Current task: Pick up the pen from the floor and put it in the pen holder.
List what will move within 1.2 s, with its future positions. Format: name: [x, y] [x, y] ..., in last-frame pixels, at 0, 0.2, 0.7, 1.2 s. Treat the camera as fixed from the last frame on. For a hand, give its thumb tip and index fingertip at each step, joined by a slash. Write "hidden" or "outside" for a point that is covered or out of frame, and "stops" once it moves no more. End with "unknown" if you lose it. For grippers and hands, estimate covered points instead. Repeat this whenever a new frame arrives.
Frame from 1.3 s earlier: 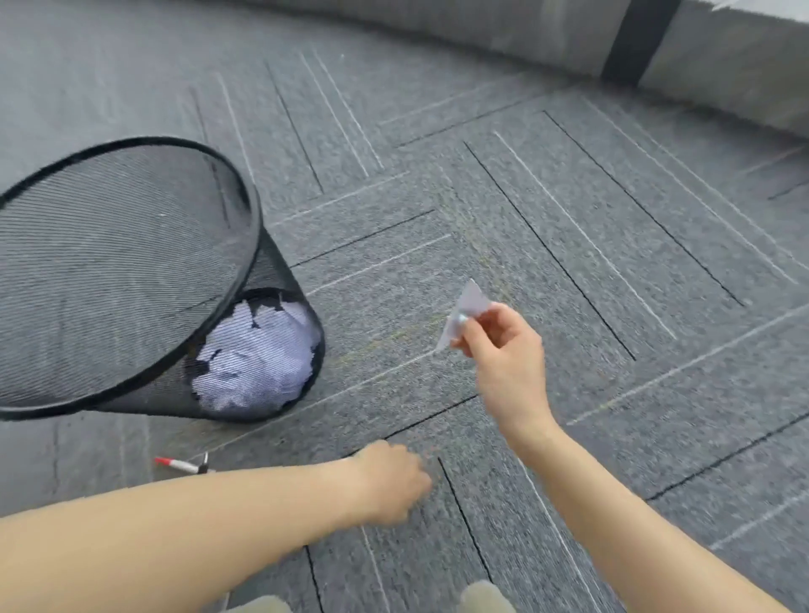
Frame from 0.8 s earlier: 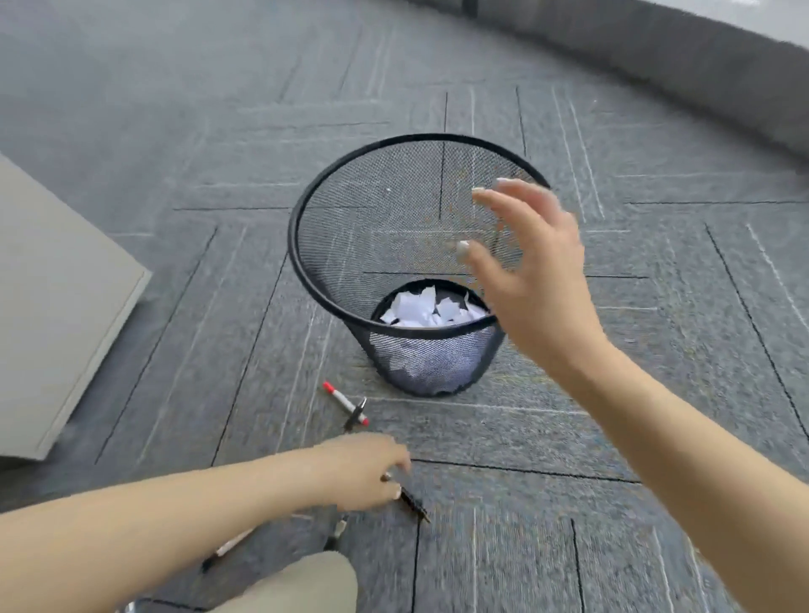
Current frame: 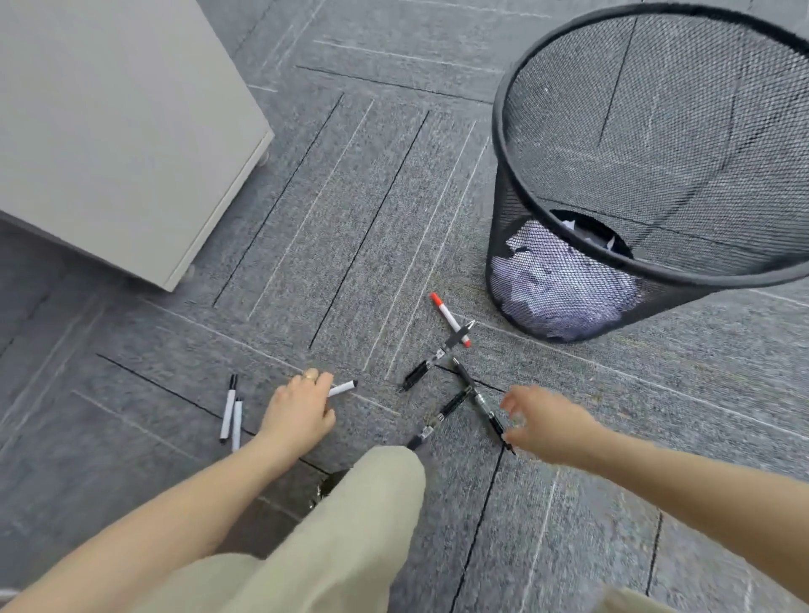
black pen: [484, 407] [486, 406] [476, 373] hidden
black pen: [437, 418] [437, 418] [437, 418] [439, 439]
white marker with black cap: [336, 389] [343, 375] [230, 412] [376, 334]
pair of white markers with black caps: [233, 416] [233, 416] [240, 406] [383, 332]
left hand: [329, 406]/[324, 388] [337, 385]/[335, 379] [250, 424]/[222, 423] [378, 343]/[375, 341]
right hand: [507, 427]/[501, 405] [490, 402]/[488, 389] [486, 360]/[490, 371] [455, 421]/[442, 412]

